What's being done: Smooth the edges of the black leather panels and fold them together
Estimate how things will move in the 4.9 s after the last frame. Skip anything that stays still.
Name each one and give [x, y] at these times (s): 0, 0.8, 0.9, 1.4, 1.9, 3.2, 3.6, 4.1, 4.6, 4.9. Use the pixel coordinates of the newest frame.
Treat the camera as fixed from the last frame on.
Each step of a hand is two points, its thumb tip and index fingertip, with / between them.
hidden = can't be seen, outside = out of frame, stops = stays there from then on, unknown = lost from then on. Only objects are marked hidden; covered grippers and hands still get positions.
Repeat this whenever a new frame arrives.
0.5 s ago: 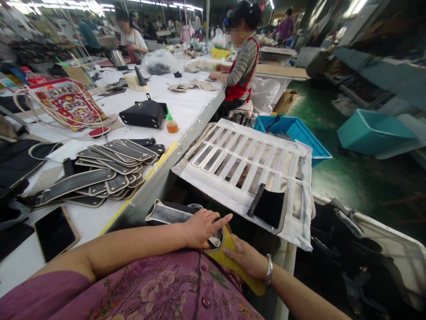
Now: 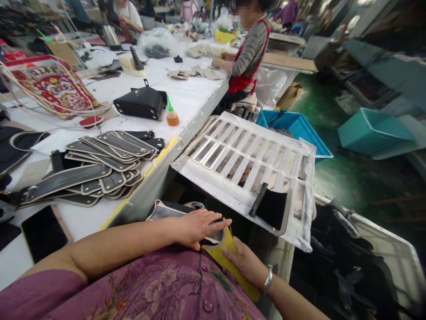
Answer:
yellow forked plastic scraper: [228, 258] [266, 241] [265, 235] [258, 222] [243, 210] [197, 221] [174, 195] [158, 193] [159, 195] [174, 199]
black leather bag body: [181, 216] [183, 228] [184, 227] [182, 225] [181, 224] [177, 234] [172, 224] [170, 220] [177, 218] [174, 214]
left hand: [201, 249]/[231, 221] [211, 260]/[221, 224] [211, 259]/[221, 224] [213, 257]/[222, 224] [213, 257]/[223, 226] [137, 199]/[156, 196] [131, 198]/[158, 196] [133, 201]/[155, 198] [147, 212]/[154, 205] [149, 199]/[159, 192]
right hand: [223, 247]/[224, 247] [257, 231]/[256, 224] [252, 226]/[251, 222] [246, 214]/[242, 214] [238, 209]/[236, 208] [196, 221]/[203, 219] [160, 190]/[170, 193] [141, 195]/[153, 196] [141, 201]/[153, 202] [155, 196]/[164, 200]

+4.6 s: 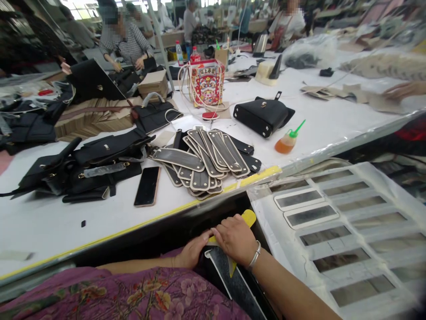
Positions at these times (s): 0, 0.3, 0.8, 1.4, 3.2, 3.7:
yellow forked plastic scraper: [230, 238] [243, 257] [247, 261] [243, 260] [179, 272] [179, 262]
black leather bag body: [233, 284] [237, 285] [235, 278] [232, 284] outside [237, 318]
left hand: [209, 243]/[216, 235] [220, 236]/[230, 230] [230, 236]/[239, 237] [226, 239]/[235, 238] [221, 261]/[223, 243] [207, 220]/[223, 234]
right hand: [212, 230]/[219, 237] [227, 235]/[229, 241] [229, 234]/[229, 235] [231, 234]/[234, 242] [189, 271]/[193, 271] [191, 266]/[192, 264]

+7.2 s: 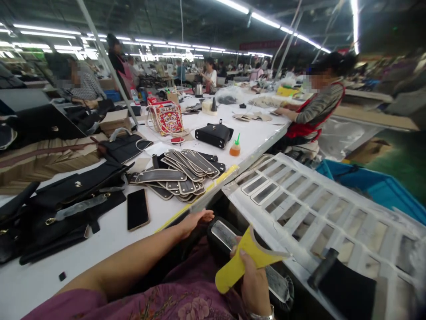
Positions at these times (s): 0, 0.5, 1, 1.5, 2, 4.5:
yellow forked plastic scraper: [245, 258] [224, 212] [210, 202] [160, 212] [161, 206] [168, 209]
black leather bag body: [248, 265] [232, 257] [213, 229] hidden hidden [236, 243]
black studded leather panel: [161, 176] [161, 176] [161, 176] [161, 176] [163, 173] [232, 263]
left hand: [206, 209]/[214, 214] [204, 232]/[210, 218] [199, 230]/[201, 215] [133, 190]/[136, 186] [161, 172]/[165, 172] [220, 226]/[217, 227]
right hand: [241, 249]/[237, 243] [214, 206]/[213, 203] [196, 204]/[199, 196] [165, 216]/[160, 202] [163, 217]/[162, 209] [289, 276]/[286, 276]

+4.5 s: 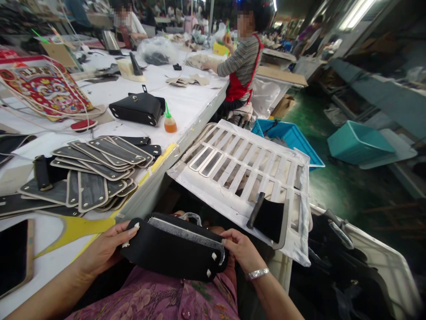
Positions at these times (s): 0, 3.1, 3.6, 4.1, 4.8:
black leather bag body: [183, 229] [183, 229] [183, 229] [183, 229] [189, 242]
black studded leather panel: [173, 252] [174, 233] [171, 233] [182, 238] [183, 237]
left hand: [139, 230]/[139, 230] [139, 220]/[135, 225] [137, 219]/[132, 225] [142, 219]/[134, 224] [210, 271]/[220, 240]

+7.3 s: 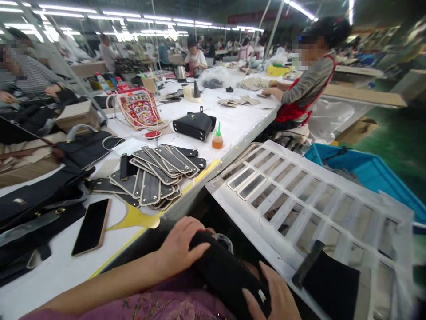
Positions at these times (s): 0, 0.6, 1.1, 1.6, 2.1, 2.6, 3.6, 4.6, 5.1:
black leather bag body: [220, 284] [195, 259] [191, 263] [189, 254] [201, 265] [207, 280] [219, 302] [205, 285] [224, 280]
black studded leather panel: [228, 271] [201, 248] [200, 255] [200, 245] [210, 256] [217, 269] [224, 279] [210, 271] [230, 267]
left hand: [211, 251]/[209, 235] [185, 227]/[181, 230] [182, 229]/[179, 231] [183, 228]/[187, 221] [183, 229]/[192, 222] [194, 236]/[207, 222] [206, 299]/[223, 249] [215, 251]/[212, 251] [225, 264]/[228, 251]

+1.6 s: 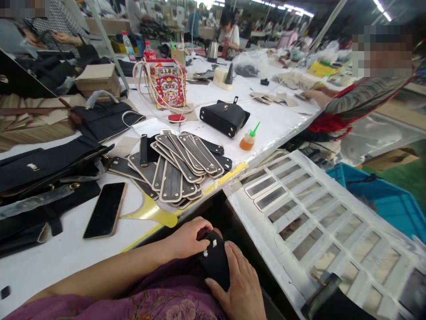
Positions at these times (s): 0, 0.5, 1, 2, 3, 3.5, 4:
black leather bag body: [214, 277] [227, 294] [236, 316] outside [226, 313] [248, 313] [225, 316]
black studded leather panel: [226, 268] [238, 285] [248, 306] [251, 316] [233, 299] [257, 302] [235, 289]
left hand: [207, 242]/[213, 235] [208, 243]/[217, 237] [226, 261]/[241, 247] outside/[254, 281] [245, 282]/[235, 274] [254, 300]/[254, 280] [234, 230]/[240, 230]
right hand: [211, 278]/[226, 245] [221, 256]/[227, 251] [223, 261]/[228, 252] [261, 312]/[266, 298] [252, 283]/[247, 286] [274, 304]/[269, 303] [265, 294]/[259, 286]

